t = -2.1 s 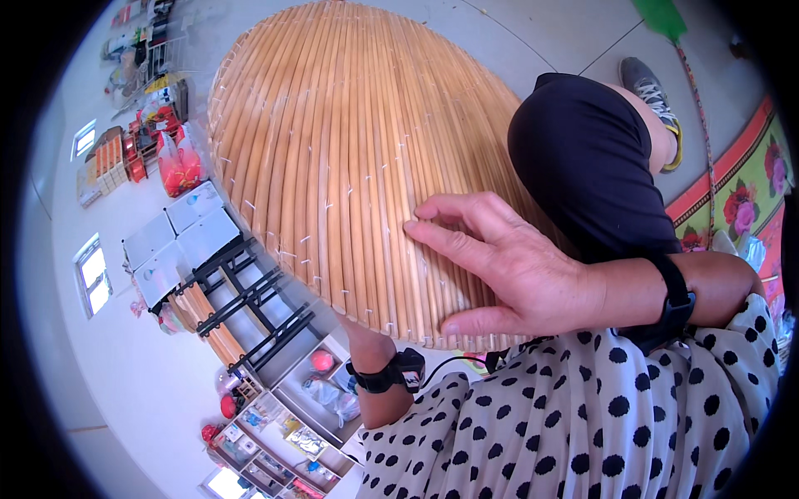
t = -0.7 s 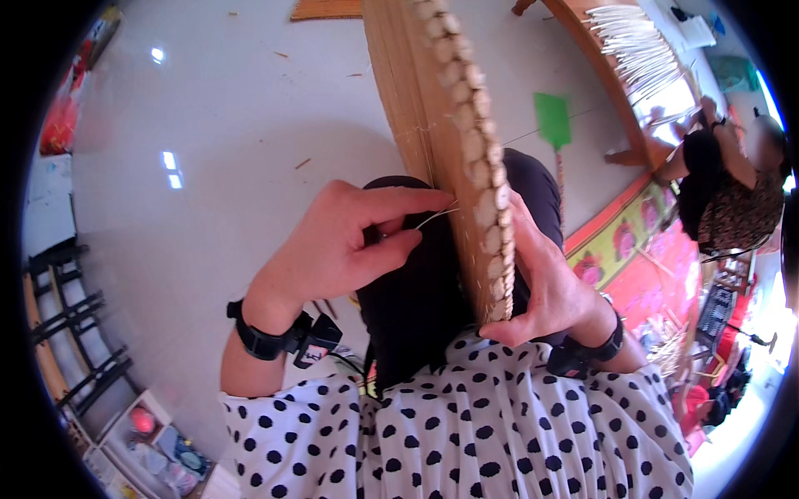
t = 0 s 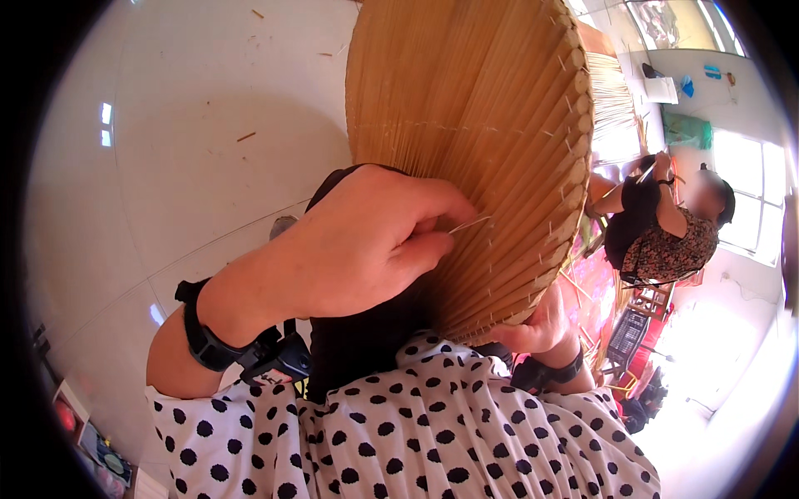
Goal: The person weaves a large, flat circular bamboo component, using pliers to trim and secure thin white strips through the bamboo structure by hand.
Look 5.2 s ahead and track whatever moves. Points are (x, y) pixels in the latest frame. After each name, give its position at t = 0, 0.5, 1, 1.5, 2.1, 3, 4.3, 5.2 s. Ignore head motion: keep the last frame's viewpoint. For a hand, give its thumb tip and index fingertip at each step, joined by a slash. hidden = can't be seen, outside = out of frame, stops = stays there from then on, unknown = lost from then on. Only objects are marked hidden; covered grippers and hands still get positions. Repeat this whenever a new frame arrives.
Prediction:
round bamboo mat: (474, 143) (470, 138) (370, 126) (363, 105) (377, 107) (382, 107) (374, 112) (354, 106)
left hand: (436, 240)/(466, 215) (430, 239)/(461, 217) (314, 248)/(335, 228) (237, 296)/(203, 222) (253, 281)/(200, 202) (265, 258)/(204, 180) (303, 245)/(226, 156) (231, 210)/(196, 156)
right hand: (493, 337)/(478, 240) (492, 342)/(473, 245) (419, 374)/(416, 190) (412, 359)/(394, 186) (418, 370)/(397, 190) (418, 370)/(397, 195) (410, 361)/(409, 213) (397, 368)/(388, 232)

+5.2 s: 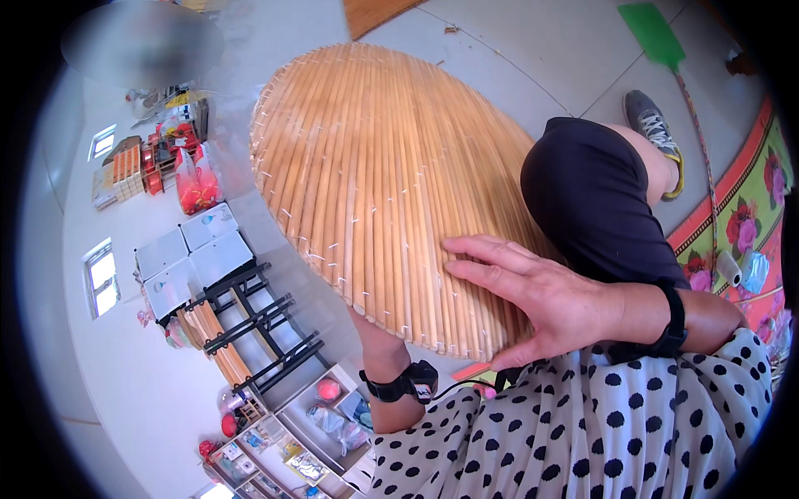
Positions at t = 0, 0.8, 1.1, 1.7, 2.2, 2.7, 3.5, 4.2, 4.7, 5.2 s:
round bamboo mat: (393, 187) (405, 198) (345, 253) (279, 311) (255, 308) (250, 278) (306, 294) (323, 303) (317, 320) (338, 320)
left hand: (365, 276)/(356, 239) (342, 246)/(317, 195) (331, 395)/(263, 336) (338, 429)/(283, 374) (361, 422)/(288, 382) (376, 408)/(300, 365) (357, 404)/(290, 358) (329, 405)/(278, 358) (341, 409)/(281, 363) (345, 412)/(288, 359)
right hand: (498, 358)/(452, 263) (498, 360)/(457, 275) (502, 367)/(439, 340) (505, 355)/(430, 385) (508, 354)/(438, 383) (528, 343)/(455, 368) (529, 353)/(462, 369) (530, 347)/(492, 349) (528, 360)/(499, 347) (527, 355)/(504, 340)

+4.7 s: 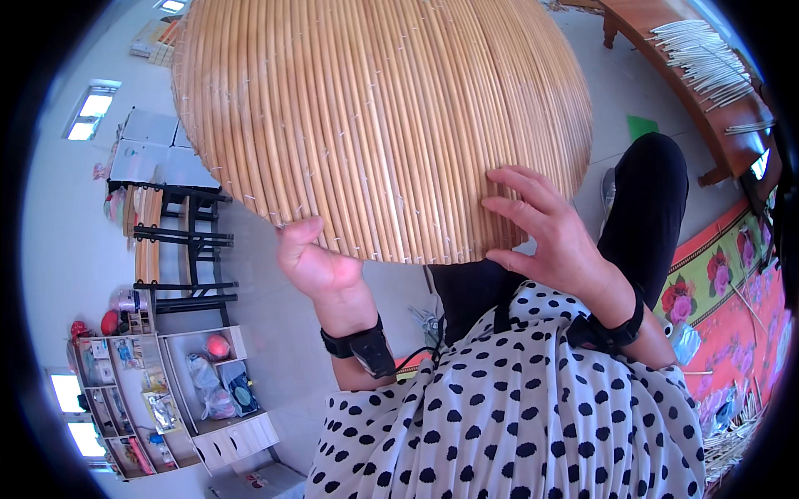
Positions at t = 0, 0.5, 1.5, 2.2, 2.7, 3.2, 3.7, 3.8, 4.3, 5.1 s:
round bamboo mat: (387, 106) (404, 111) (416, 111) (409, 109) (448, 102) (478, 90) (502, 95) (511, 99) (519, 95) (493, 101)
thin needle with white thread: hidden hidden hidden hidden hidden hidden (488, 153) (495, 149) (529, 135) (495, 160)
left hand: (312, 224)/(280, 165) (317, 224)/(293, 162) (300, 248)/(299, 168) (297, 242)/(304, 181) (362, 189)/(331, 112) (449, 135)/(434, 88) (458, 78)/(468, 70) (460, 98)/(469, 86) (512, 142)/(515, 140) (484, 166)/(486, 158)
right hand: (500, 254)/(492, 204) (503, 242)/(500, 194) (455, 283)/(425, 224) (430, 270)/(402, 199) (436, 250)/(434, 153) (451, 256)/(487, 143) (510, 198)/(524, 116) (524, 193)/(530, 109) (539, 165)/(548, 125) (503, 211)/(522, 133)

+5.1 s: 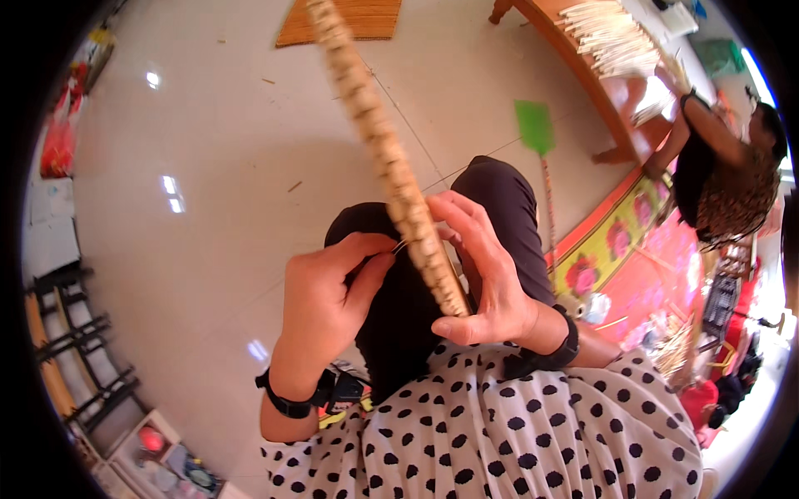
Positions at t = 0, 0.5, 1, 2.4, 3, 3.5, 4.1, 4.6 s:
round bamboo mat: (387, 156) (330, 172) (318, 171) (324, 174) (325, 172) (301, 150) (173, 169) (221, 223)
left hand: (385, 259)/(386, 248) (313, 300)/(307, 279) (282, 312)/(237, 268) (303, 318)/(269, 267) (232, 277)/(209, 202) (263, 330)/(183, 254) (212, 426)/(145, 393) (244, 421)/(183, 359)
right hand: (431, 328)/(435, 202) (399, 371)/(383, 236) (399, 371)/(372, 247) (403, 366)/(373, 247) (397, 375)/(361, 258) (386, 365)/(346, 288) (435, 360)/(393, 321) (501, 325)/(472, 261)

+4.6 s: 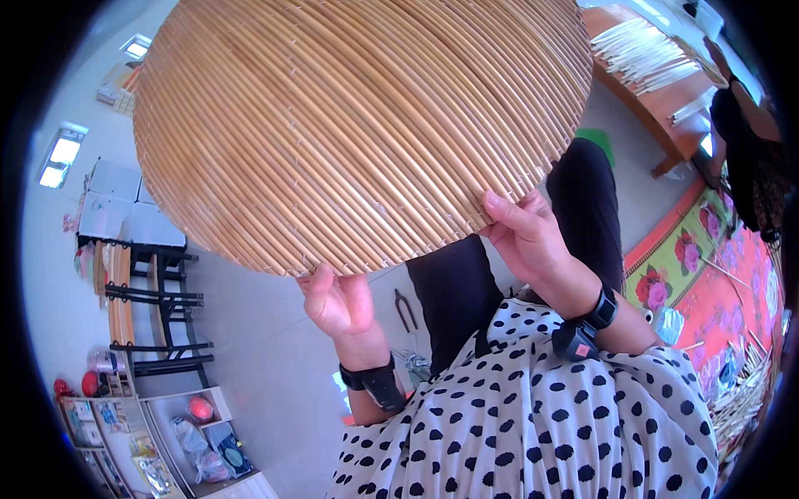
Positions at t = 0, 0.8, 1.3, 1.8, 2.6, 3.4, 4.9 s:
round bamboo mat: (356, 119) (387, 114) (352, 109) (366, 89) (377, 89) (382, 91) (378, 70)
left hand: (315, 271)/(293, 229) (337, 260)/(320, 215) (402, 247)/(370, 204) (398, 261)/(370, 209) (327, 292)/(309, 249) (333, 313)/(305, 263) (308, 322)/(281, 270)
right hand: (493, 192)/(475, 162) (592, 123)/(570, 110) (510, 214)/(488, 199) (478, 186)/(459, 170) (497, 197)/(476, 182) (532, 160)/(508, 148) (546, 146)/(508, 153)

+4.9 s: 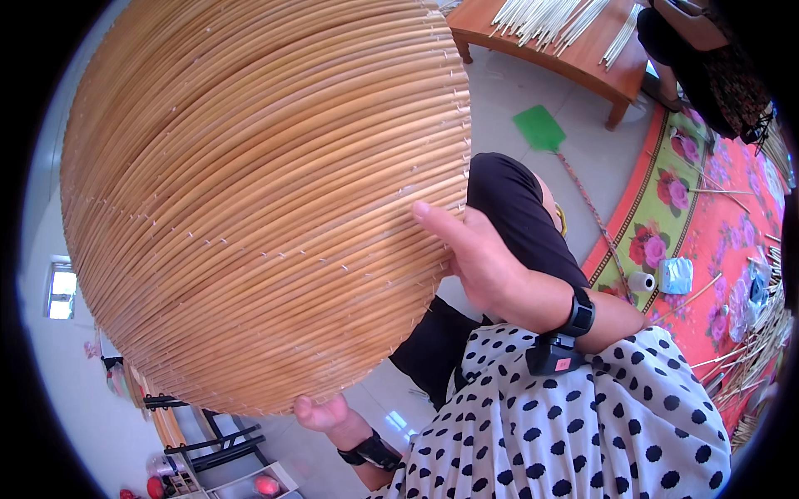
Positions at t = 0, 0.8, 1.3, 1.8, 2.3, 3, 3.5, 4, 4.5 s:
round bamboo mat: (262, 187) (263, 196) (273, 196) (271, 222) (272, 241) (289, 268) (316, 275) (347, 263) (372, 244)
right hand: (415, 206)/(400, 214) (420, 211)/(405, 205) (418, 218)/(405, 207) (408, 230)/(401, 240) (436, 268)/(403, 248) (415, 293)/(385, 285) (425, 328)/(401, 317) (438, 316)/(412, 292) (458, 296)/(437, 264)

